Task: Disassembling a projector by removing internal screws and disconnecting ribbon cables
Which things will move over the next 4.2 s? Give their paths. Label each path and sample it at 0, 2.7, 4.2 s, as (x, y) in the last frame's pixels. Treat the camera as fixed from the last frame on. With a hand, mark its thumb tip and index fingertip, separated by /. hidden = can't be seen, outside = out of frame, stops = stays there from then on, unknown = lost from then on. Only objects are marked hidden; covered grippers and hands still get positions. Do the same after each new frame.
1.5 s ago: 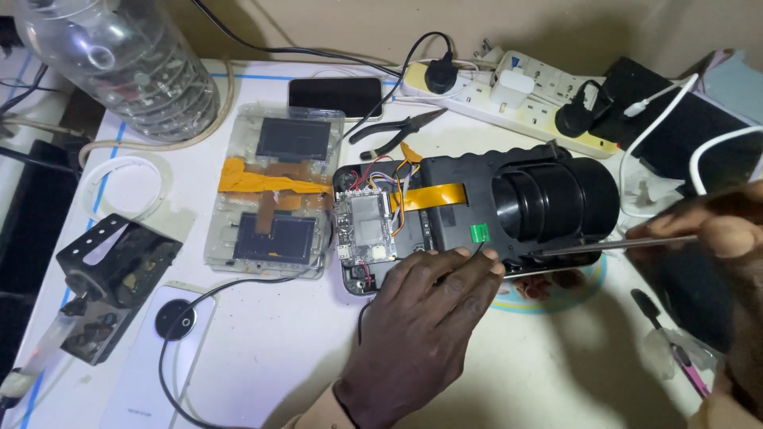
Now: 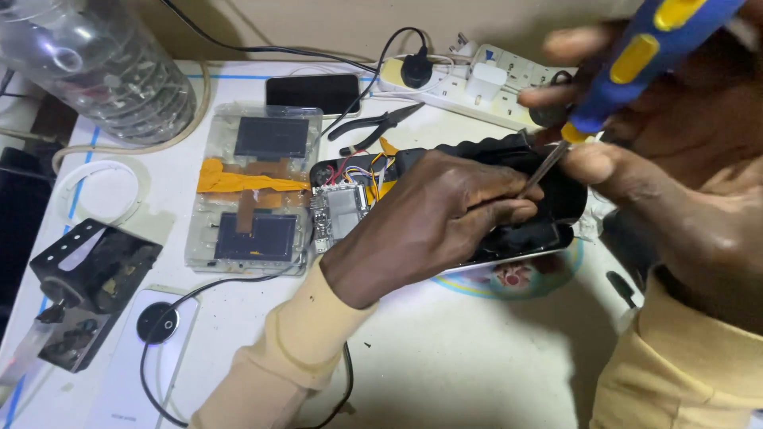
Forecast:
blue and yellow screwdriver: (602, 101) (577, 134) (753, 120)
opened black projector: (447, 209) (443, 217) (468, 206)
left hand: (526, 207)/(539, 208) (445, 285)/(479, 271) (553, 218)/(530, 211)
right hand: (574, 153)/(611, 46) (600, 124)/(570, 121) outside/(723, 63)

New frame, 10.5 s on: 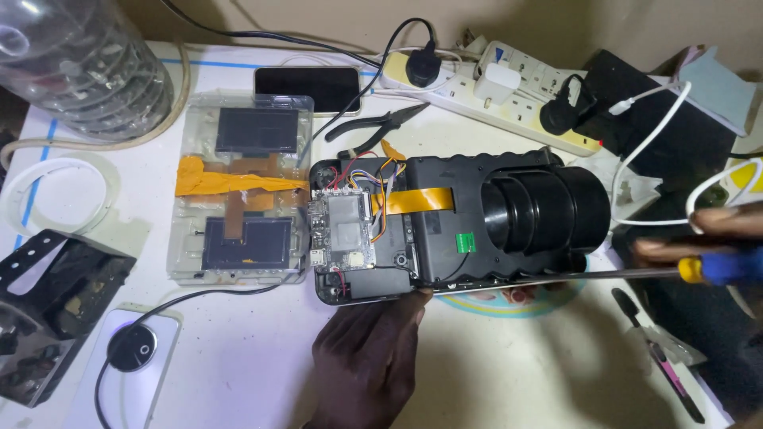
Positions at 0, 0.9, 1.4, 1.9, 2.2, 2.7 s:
blue and yellow screwdriver: (680, 272) (701, 221) (684, 206) (734, 227) (684, 236) (653, 224)
opened black projector: (459, 226) (455, 216) (452, 217) stops
left hand: (409, 311)/(425, 292) (603, 277)/(582, 291) (605, 277)/(581, 272) (599, 277)/(606, 265) (590, 274)/(606, 268) (594, 282)/(584, 269)
right hand: (693, 231)/(669, 249) outside outside outside (668, 141)/outside (697, 156)/(741, 164)

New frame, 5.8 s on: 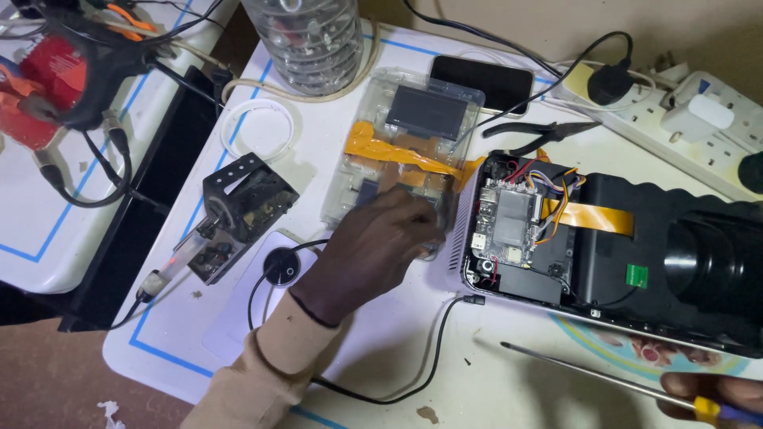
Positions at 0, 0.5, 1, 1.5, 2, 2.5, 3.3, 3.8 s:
blue and yellow screwdriver: hidden hidden hidden outside (533, 369) (520, 361) outside outside
opened black projector: (626, 253) (626, 253) (626, 253) (626, 253) (626, 253) (626, 253) (626, 253) (610, 251)
left hand: (423, 251)/(441, 238) (431, 249)/(439, 254) (446, 252)/(436, 260) (442, 256)/(441, 268) (407, 272)/(430, 259) (411, 274)/(434, 252) (432, 254)/(439, 241) (470, 257)/(467, 223)

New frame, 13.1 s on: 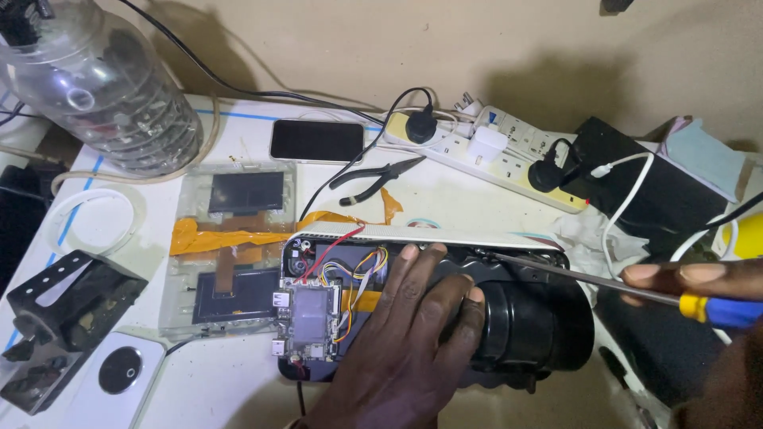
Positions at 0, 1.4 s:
blue and yellow screwdriver: (680, 303) (576, 113)
opened black projector: (435, 307) (430, 286)
left hand: (460, 335)/(480, 294) (500, 331)/(483, 242)
right hand: (674, 269)/(669, 277) (525, 76)/(672, 7)

